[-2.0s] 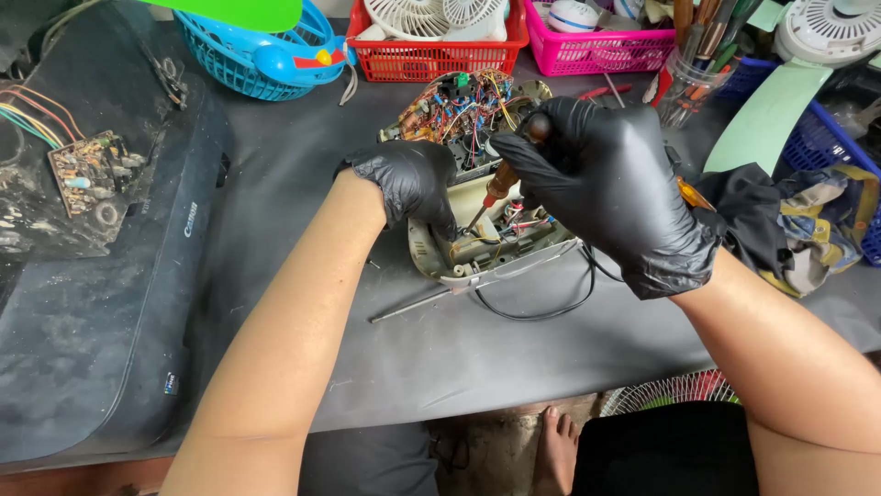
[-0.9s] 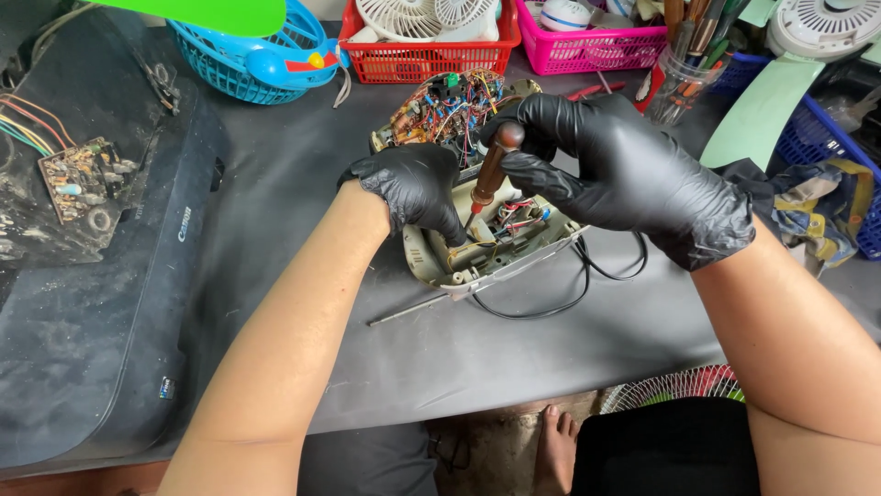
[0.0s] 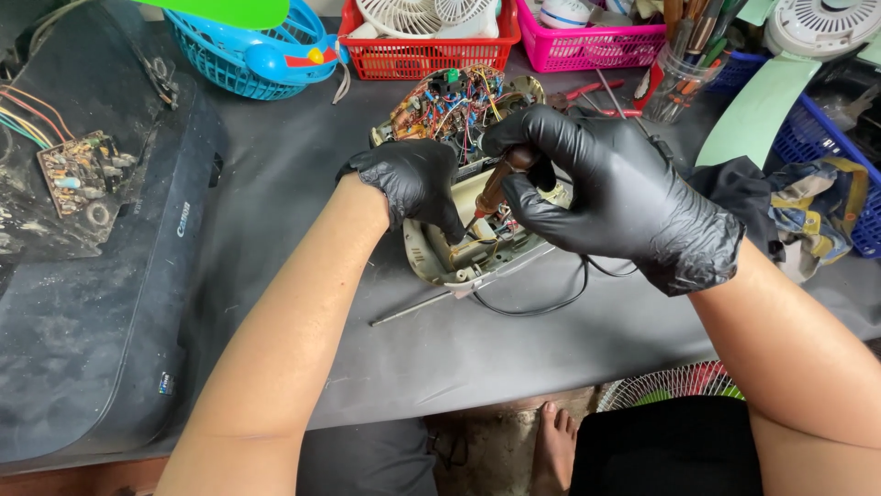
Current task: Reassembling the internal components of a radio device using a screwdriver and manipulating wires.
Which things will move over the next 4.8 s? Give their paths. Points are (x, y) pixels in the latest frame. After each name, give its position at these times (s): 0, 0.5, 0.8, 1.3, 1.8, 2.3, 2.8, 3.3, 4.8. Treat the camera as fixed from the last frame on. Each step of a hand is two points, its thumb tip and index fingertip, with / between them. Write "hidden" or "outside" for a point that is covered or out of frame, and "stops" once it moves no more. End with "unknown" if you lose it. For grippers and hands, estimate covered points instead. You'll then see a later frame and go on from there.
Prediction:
brown-handled screwdriver with red collar: (496, 187) (504, 181) (503, 191) (498, 200) (495, 202) (493, 202) (499, 206) (495, 209) (570, 157)
right hand: (522, 174)/(494, 149) (501, 159)/(512, 152) (504, 155)/(532, 170) (499, 176)/(509, 154) (519, 147)/(526, 178) (500, 137)/(529, 157) (486, 160)/(541, 173) (505, 142)/(553, 187) (578, 72)/(603, 108)

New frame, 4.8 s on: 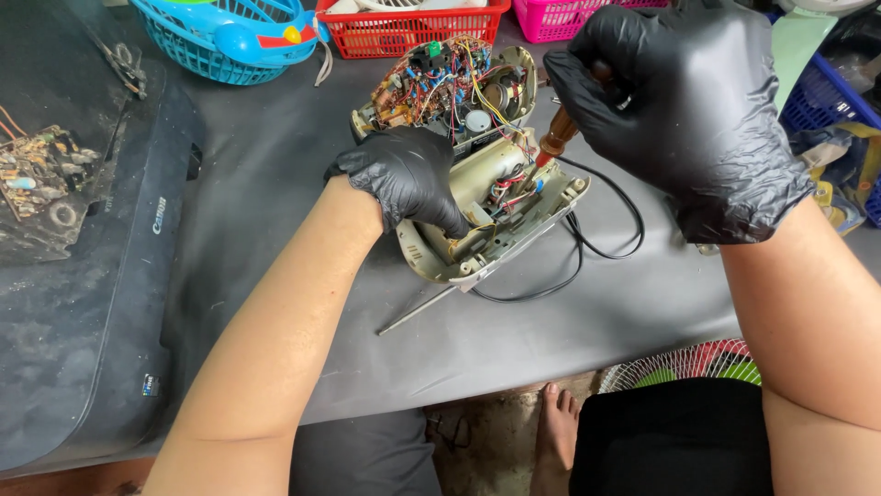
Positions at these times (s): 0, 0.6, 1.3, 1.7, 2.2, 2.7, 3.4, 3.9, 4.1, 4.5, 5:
brown-handled screwdriver with red collar: (559, 134) (531, 146) (510, 152) (505, 160) (493, 162) (499, 153) stops
left hand: (461, 235)/(436, 185) (463, 231)/(434, 184) (452, 229)/(436, 182) (452, 230)/(436, 190) (454, 231)/(435, 192) (455, 231)/(436, 185) (454, 231)/(435, 186) (454, 230)/(436, 183) (454, 230)/(437, 179) (455, 230)/(438, 176) (454, 227)/(453, 176)
right hand: (565, 39)/(593, 78) (524, 73)/(559, 87) (513, 81)/(530, 107) (503, 114)/(496, 98) (497, 168)/(475, 95) (498, 128)/(498, 87) (497, 128)/(496, 94) (500, 132)/(496, 93) (500, 134)/(496, 92) (503, 127)/(498, 90) (502, 148)/(491, 99)

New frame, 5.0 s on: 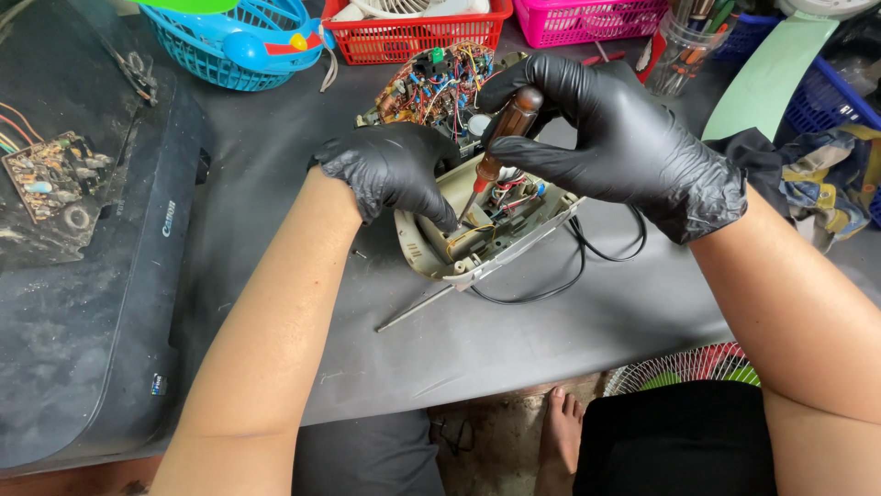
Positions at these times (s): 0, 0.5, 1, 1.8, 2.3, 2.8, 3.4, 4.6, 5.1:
brown-handled screwdriver with red collar: (496, 154) (529, 106) (554, 79) (561, 46) (571, 54) (508, 136) (504, 139) stops
left hand: (453, 229)/(452, 179) (483, 177)/(453, 184) (492, 116)/(513, 105) (504, 84)/(490, 117) (469, 149)/(456, 56) (445, 236)/(436, 171) (447, 238)/(433, 189) stops
right hand: (498, 150)/(486, 103) (544, 81)/(553, 61) (586, 62)/(567, 90) (560, 43)/(551, 48) (583, 48)/(575, 56) (504, 148)/(495, 132) (501, 150)/(493, 132) (503, 164)/(492, 155) (500, 160)/(490, 144)

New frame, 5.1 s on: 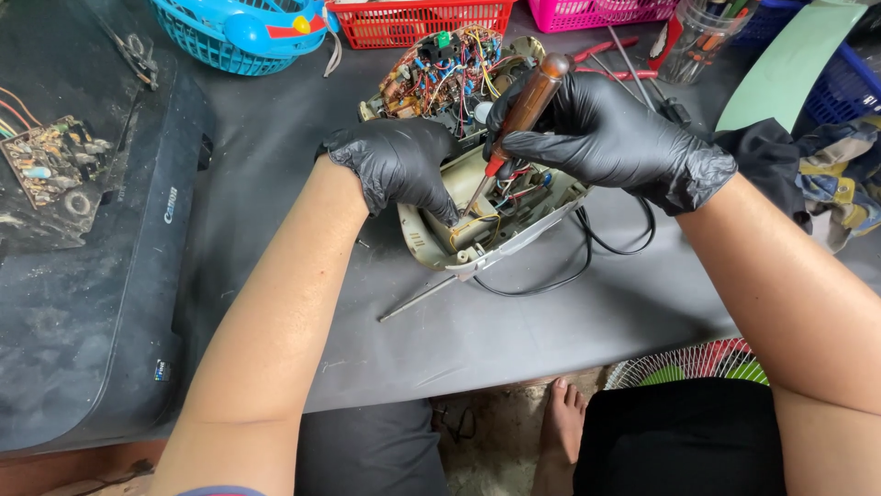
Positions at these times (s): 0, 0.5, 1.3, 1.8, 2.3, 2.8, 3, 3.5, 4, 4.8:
brown-handled screwdriver with red collar: (511, 130) (510, 132) (536, 164) (578, 196) (576, 211) (580, 216) (578, 234) (580, 238) (587, 221) (587, 229)
beige radio back casing with antenna: (494, 207) (493, 208) (489, 217) (476, 212) (481, 211) (489, 210) (489, 210) (491, 210) (500, 214) (502, 215)
left hand: (454, 223)/(440, 176) (453, 224)/(442, 169) (447, 211)/(449, 135) (485, 263)/(439, 206) (482, 268)/(452, 232) (486, 270)/(465, 227) (486, 271)/(465, 234) (484, 272)/(469, 231) (496, 270)/(447, 227) (498, 269)/(446, 232)
right hand: (508, 145)/(498, 128) (506, 147)/(497, 132) (519, 182)/(523, 161) (554, 205)/(565, 182) (560, 228)/(570, 202) (564, 224)/(582, 208) (559, 245)/(572, 223) (573, 239)/(583, 223) (592, 223)/(615, 201) (585, 234)/(609, 224)

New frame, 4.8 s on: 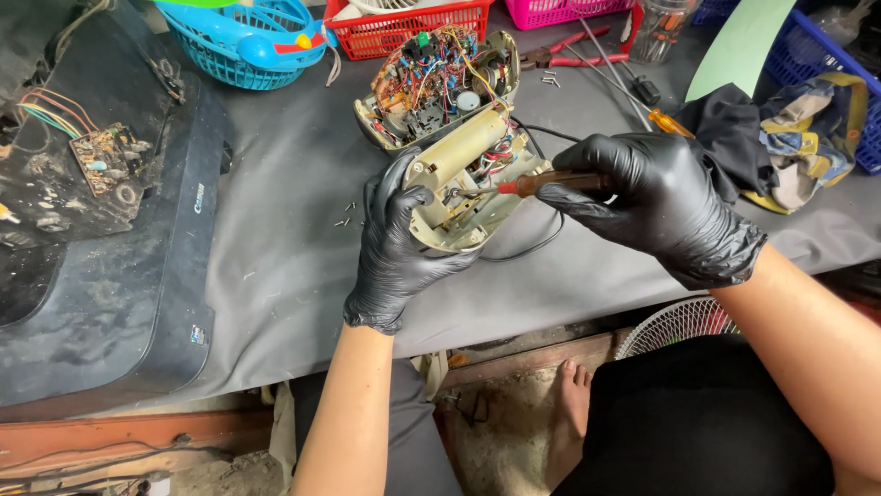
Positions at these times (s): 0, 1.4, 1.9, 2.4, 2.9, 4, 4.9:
brown-handled screwdriver with red collar: (542, 183) (581, 125) (547, 151) (541, 157) (534, 158) (535, 193) (566, 145)
left hand: (480, 235)/(427, 200) (465, 240)/(440, 202) (462, 237)/(443, 196) (465, 238)/(446, 199) (468, 238)/(444, 201) (468, 242)/(450, 204) (472, 241)/(451, 206)
right hand: (541, 188)/(561, 177) (598, 107)/(597, 121) (571, 132)/(570, 142) (560, 135)/(561, 146) (551, 138)/(554, 137) (538, 207)/(513, 179) (577, 133)/(585, 128)

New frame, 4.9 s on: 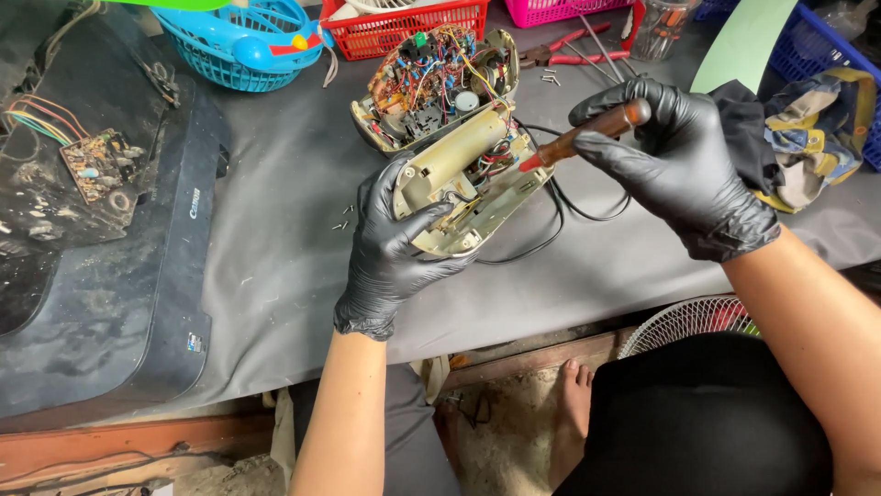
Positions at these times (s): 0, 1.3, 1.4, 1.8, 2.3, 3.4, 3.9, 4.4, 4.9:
brown-handled screwdriver with red collar: (564, 146) (529, 182) (525, 190) (518, 191) (533, 203) (537, 194) (617, 78) (578, 148) (567, 160)
left hand: (470, 244)/(449, 208) (472, 241)/(446, 208) (471, 245)/(446, 211) (470, 244)/(444, 213) (467, 241)/(449, 214) (477, 237)/(424, 198) (474, 242)/(421, 209) (481, 244)/(431, 218) (485, 238)/(437, 208)
right hand: (576, 134)/(583, 129) (540, 186)/(545, 162) (526, 207)/(536, 170) (502, 205)/(511, 182) (505, 211)/(519, 192) (524, 195)/(506, 184) (622, 72)/(639, 66) (570, 141)/(584, 130) (454, 206)/(454, 205)

